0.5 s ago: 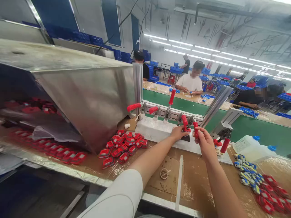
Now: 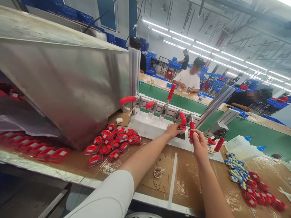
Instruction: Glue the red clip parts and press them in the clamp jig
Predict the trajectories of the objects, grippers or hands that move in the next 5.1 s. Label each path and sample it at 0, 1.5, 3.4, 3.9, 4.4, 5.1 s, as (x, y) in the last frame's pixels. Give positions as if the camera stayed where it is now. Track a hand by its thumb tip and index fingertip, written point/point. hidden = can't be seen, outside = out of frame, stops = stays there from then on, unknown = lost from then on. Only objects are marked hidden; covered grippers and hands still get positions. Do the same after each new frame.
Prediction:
red-handled toggle clamp: (192, 131) (186, 130) stops
red-handled toggle press: (219, 145) (219, 145) (219, 145) (227, 132) (235, 121) (235, 121)
red plastic clip: (212, 142) (212, 142) (230, 137) (233, 142) (233, 142) hidden
red plastic clip: hidden hidden hidden (138, 142) (140, 139) (167, 145)
left hand: (185, 131)/(183, 127) (179, 134)/(179, 129) (128, 159)/(136, 154) (123, 157)/(123, 150) (141, 143)/(144, 137) (172, 151)/(171, 142)
right hand: (194, 134)/(191, 131) (217, 144)/(220, 145) (229, 137)/(226, 140) unknown

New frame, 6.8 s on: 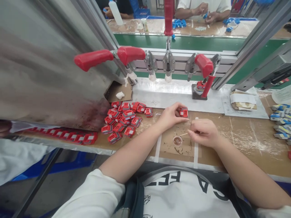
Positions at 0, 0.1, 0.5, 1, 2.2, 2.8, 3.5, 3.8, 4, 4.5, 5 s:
thin wooden glue stick: (184, 134) (180, 140) (178, 140) (191, 111) (189, 113) (188, 121) (180, 139) (190, 114) (189, 115) (191, 112) (178, 140)
right hand: (188, 130)/(197, 137) (183, 137)/(193, 143) (180, 139)/(190, 145) (196, 108)/(199, 118) (193, 110)/(198, 118) (193, 117)/(198, 126) (181, 137)/(193, 141) (196, 112)/(200, 121) (193, 112)/(198, 120) (196, 112)/(200, 121) (178, 144)/(188, 140)

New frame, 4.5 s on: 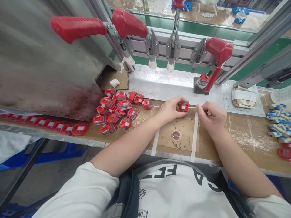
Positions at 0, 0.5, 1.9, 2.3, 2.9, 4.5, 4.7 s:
red plastic clip: (184, 107) (183, 103) (186, 103) (189, 106) hidden (263, 103) (258, 91)
thin wooden glue stick: (193, 107) (177, 134) stops
blue and yellow clip insert: hidden hidden (236, 121) (210, 111) (188, 111) (271, 106) hidden
left hand: (186, 115)/(187, 105) (189, 111)/(187, 99) (192, 114)/(190, 98) (189, 104)/(196, 102) unknown
right hand: (199, 106)/(202, 116) (177, 138)/(187, 135) (227, 122)/(235, 122) (207, 118)/(206, 107) (192, 115)/(182, 109) outside/(274, 91) outside

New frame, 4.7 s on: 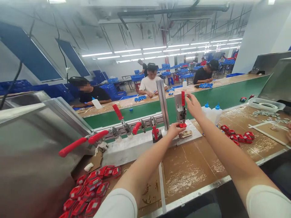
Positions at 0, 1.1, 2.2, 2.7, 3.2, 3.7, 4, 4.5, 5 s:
red-handled toggle clamp: (155, 133) (155, 133) hidden (150, 104) stops
red-handled toggle press: (183, 99) (188, 122) (187, 126) stops
red plastic clip: (116, 171) (116, 171) (116, 171) (116, 171) (118, 174) (134, 166) (147, 154) (148, 161) (148, 161)
thin wooden glue stick: (145, 188) (145, 188) (145, 188) (145, 188) (144, 188) (144, 188) (142, 190) (146, 155) (145, 156)
left hand: (187, 129)/(184, 126) (188, 129)/(185, 126) (151, 123)/(151, 124) (148, 91)/(154, 95) (118, 181)/(117, 173) (135, 171)/(131, 165) (148, 160)/(145, 151) (148, 167)/(148, 158) (148, 167)/(148, 159)
right hand: (186, 98)/(185, 98) (188, 125)/(187, 129) (157, 137)/(154, 135) (144, 179)/(153, 177) (144, 185)/(152, 184) (140, 186)/(150, 182) (141, 189)/(150, 184) (147, 149)/(154, 154) (147, 151)/(152, 155)

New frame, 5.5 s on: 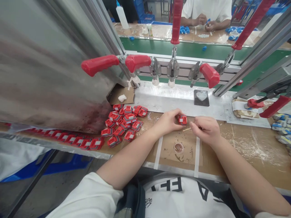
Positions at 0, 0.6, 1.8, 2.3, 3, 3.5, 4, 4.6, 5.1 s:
red plastic clip: (182, 120) (182, 120) (183, 120) (183, 120) (183, 112) (185, 112) (185, 115) (184, 120) (184, 129)
thin wooden glue stick: (187, 129) (185, 137) (188, 122) (190, 118) (180, 144) stops
blue and yellow clip insert: hidden hidden hidden hidden hidden outside (249, 141) (195, 122) (190, 127)
left hand: (184, 126)/(184, 119) (185, 127)/(184, 119) (185, 127)/(185, 119) (184, 127)/(184, 119) (189, 120)/(184, 107) (190, 120)/(184, 104) (189, 124)/(185, 109) (188, 131)/(188, 112) (186, 124)/(188, 132)
right hand: (190, 123)/(201, 132) (186, 129)/(199, 137) (191, 115)/(201, 125) (195, 115)/(203, 126) (255, 141)/(253, 142) outside (245, 146)/(245, 135) (195, 129)/(192, 116) (200, 129)/(185, 127)

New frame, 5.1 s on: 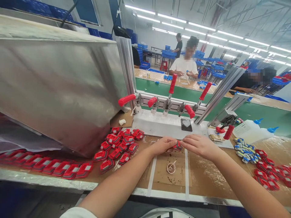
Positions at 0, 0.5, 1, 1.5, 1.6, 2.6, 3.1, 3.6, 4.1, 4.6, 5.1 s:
red-handled toggle clamp: (205, 91) (205, 91) (205, 91) (205, 91) (205, 91) (205, 91) (205, 91) (205, 92) (204, 118) (198, 115) (196, 117)
red plastic clip: (177, 145) (183, 135) (191, 128) (180, 122) (179, 122) (183, 121) (187, 121) (188, 120) stops
blue and yellow clip insert: (181, 145) (186, 137) hidden hidden hidden hidden hidden hidden hidden hidden hidden
left hand: (178, 142)/(179, 151) (181, 129)/(184, 140) (194, 132)/(193, 127) (183, 126)/(181, 122) (183, 126)/(180, 122) (184, 125)/(182, 120) (189, 125)/(188, 120) (189, 123)/(188, 118) stops
right hand: (187, 146)/(177, 145) (184, 140)/(184, 126) (191, 124)/(187, 128) (186, 132)/(187, 119) (186, 132)/(187, 119) (186, 131)/(188, 119) (188, 131)/(190, 118) (226, 77)/(205, 82) (209, 115)/(205, 126) (200, 123)/(200, 131) (197, 123)/(197, 132)

